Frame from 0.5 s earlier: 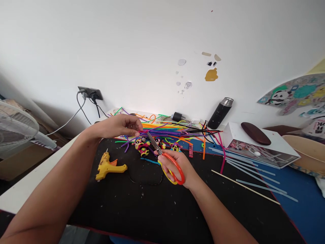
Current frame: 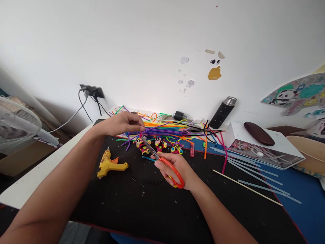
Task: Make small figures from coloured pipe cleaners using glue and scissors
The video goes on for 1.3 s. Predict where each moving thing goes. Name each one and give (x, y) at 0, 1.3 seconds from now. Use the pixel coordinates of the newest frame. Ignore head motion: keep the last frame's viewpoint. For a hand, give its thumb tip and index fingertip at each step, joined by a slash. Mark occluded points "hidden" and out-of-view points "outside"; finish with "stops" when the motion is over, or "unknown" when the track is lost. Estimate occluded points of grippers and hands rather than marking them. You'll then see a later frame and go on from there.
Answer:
left hand: (144, 131)/(142, 134) (148, 127)/(149, 122)
right hand: (153, 163)/(151, 164) (161, 158)/(151, 155)

